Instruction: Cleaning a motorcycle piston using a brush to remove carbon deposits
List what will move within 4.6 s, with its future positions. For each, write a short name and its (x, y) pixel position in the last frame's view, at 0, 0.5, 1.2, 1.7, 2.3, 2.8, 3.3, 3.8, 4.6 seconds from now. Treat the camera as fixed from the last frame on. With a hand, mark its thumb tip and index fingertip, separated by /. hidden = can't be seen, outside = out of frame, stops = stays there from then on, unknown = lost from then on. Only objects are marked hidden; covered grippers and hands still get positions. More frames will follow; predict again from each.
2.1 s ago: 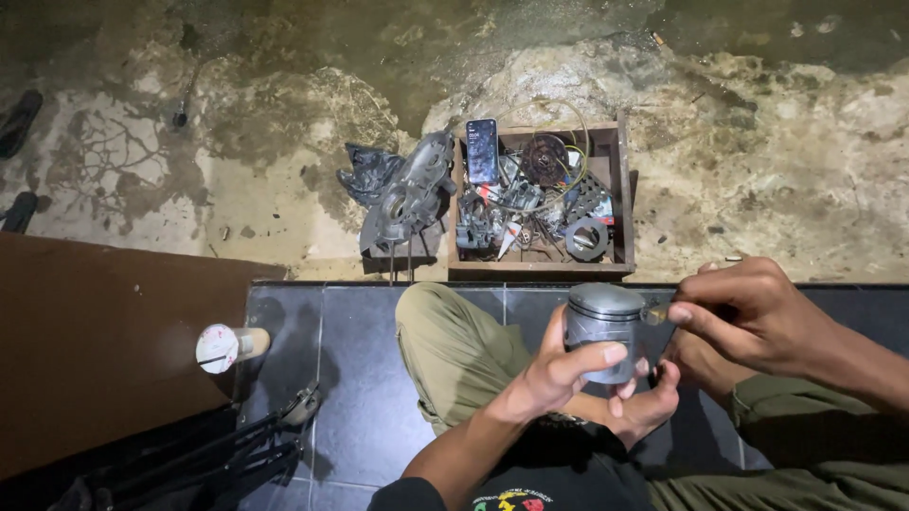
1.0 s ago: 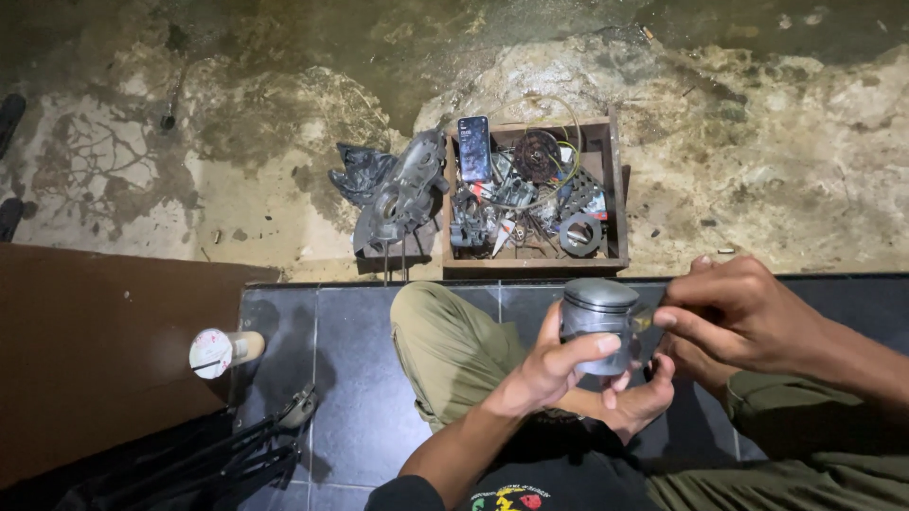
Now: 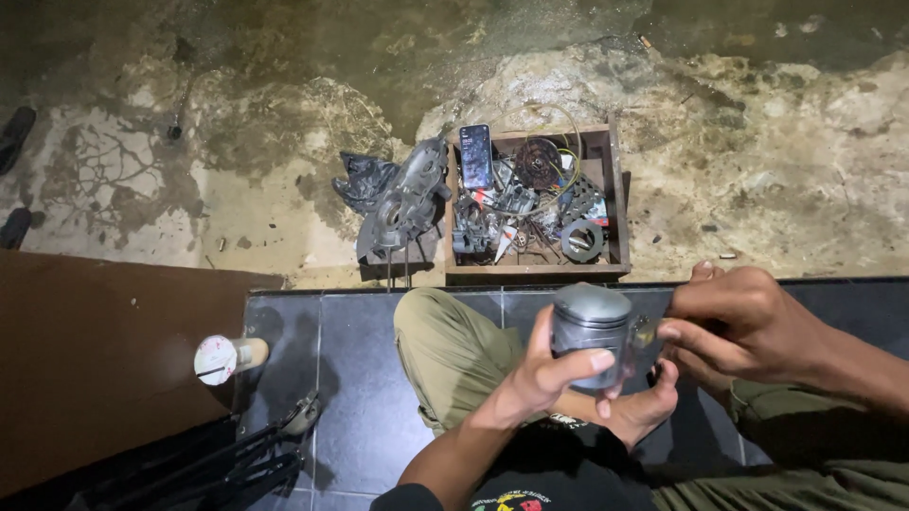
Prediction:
gray metal piston: (589, 334) (584, 330) (571, 325) (586, 324) (591, 326) (589, 325) (596, 326) stops
small brass wire brush: (648, 334) (645, 321) (652, 301) (642, 302) (648, 310) (643, 309) (639, 324) (650, 300) (640, 331)
left hand: (608, 361)/(632, 335) (601, 348)/(615, 328) (592, 343)/(609, 339) (607, 344)/(625, 324) (612, 343)/(626, 321) (614, 343)/(628, 322) (616, 338)/(632, 326) (614, 334)/(627, 316) (617, 342)/(631, 327)
right hand: (663, 324)/(703, 337) (659, 323)/(693, 332) (665, 305)/(709, 320) (657, 308)/(698, 323) (660, 307)/(701, 324) (656, 309)/(702, 326) (651, 313)/(699, 327) (660, 301)/(710, 315) (656, 323)/(703, 336)

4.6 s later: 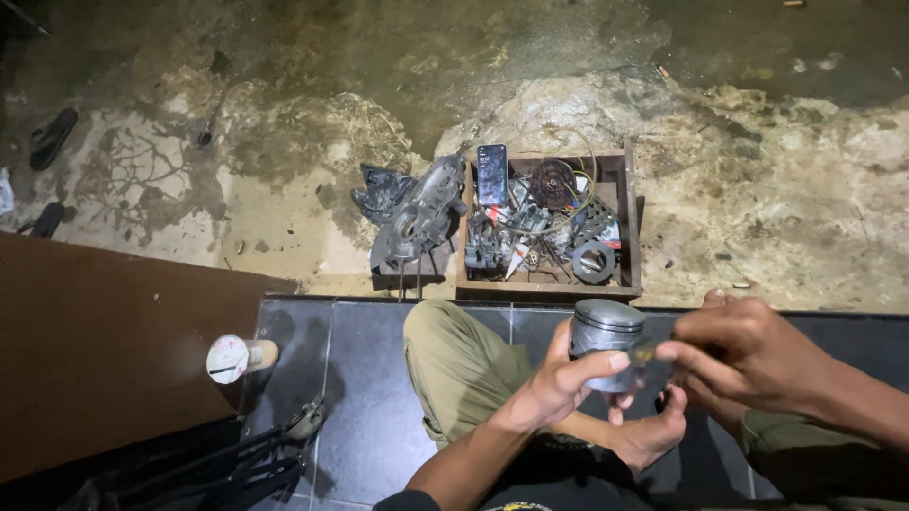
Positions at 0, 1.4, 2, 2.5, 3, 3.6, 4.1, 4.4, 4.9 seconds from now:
small brass wire brush: (648, 352) (660, 335) (657, 341) (660, 341) (655, 330) (644, 339) (639, 340) (639, 344) (643, 346)
left hand: (625, 362)/(640, 348) (632, 362)/(647, 348) (632, 365)/(643, 352) (631, 366)/(645, 353) (624, 366)/(632, 343) (621, 363)/(631, 341) (617, 366)/(627, 351) (619, 367)/(626, 347) (617, 368)/(620, 340)

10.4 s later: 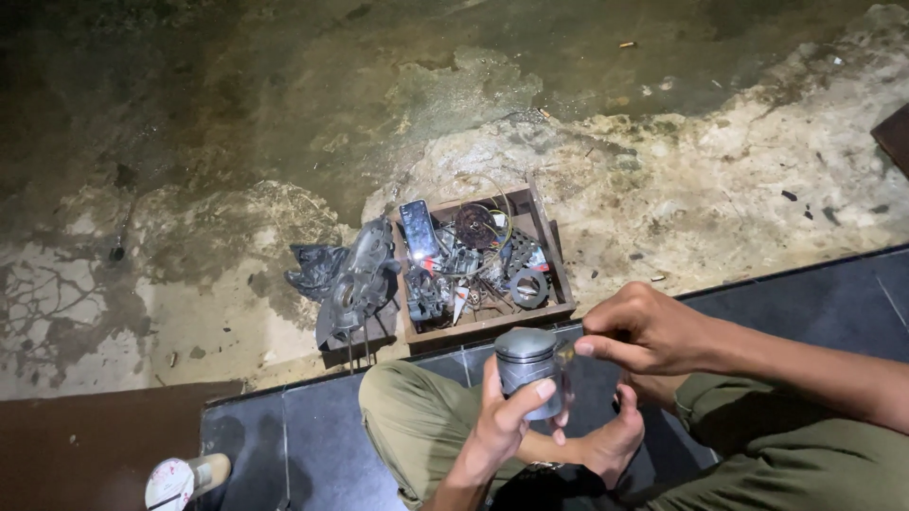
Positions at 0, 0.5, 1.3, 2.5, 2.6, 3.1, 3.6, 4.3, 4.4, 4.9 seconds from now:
left hand: (553, 384)/(541, 352) (556, 384)/(561, 365) (559, 385)/(563, 355) (565, 379)/(573, 364) (565, 377)/(568, 355) (559, 373)/(571, 349) (559, 371)/(569, 347) (561, 370)/(552, 337) stops

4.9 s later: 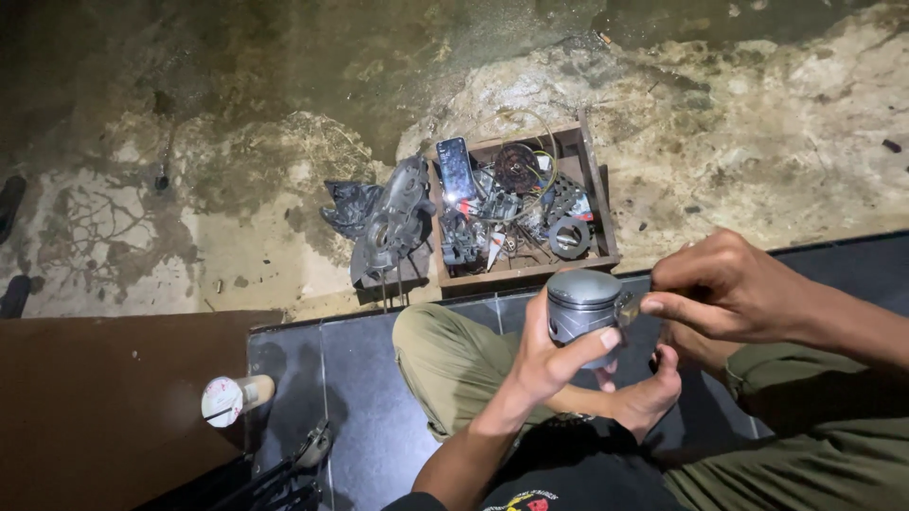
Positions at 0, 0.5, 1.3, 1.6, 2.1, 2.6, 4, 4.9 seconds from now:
small brass wire brush: (632, 308) (633, 324) stops
left hand: (620, 335)/(609, 295) (624, 340)/(617, 313) (618, 339)/(614, 317) (617, 343)/(615, 320) (621, 344)/(615, 317) (618, 342)/(620, 326) (617, 343)/(612, 317) (620, 346)/(617, 318)
right hand: (643, 302)/(701, 301) (643, 315)/(701, 312) (637, 316)/(690, 312) stops

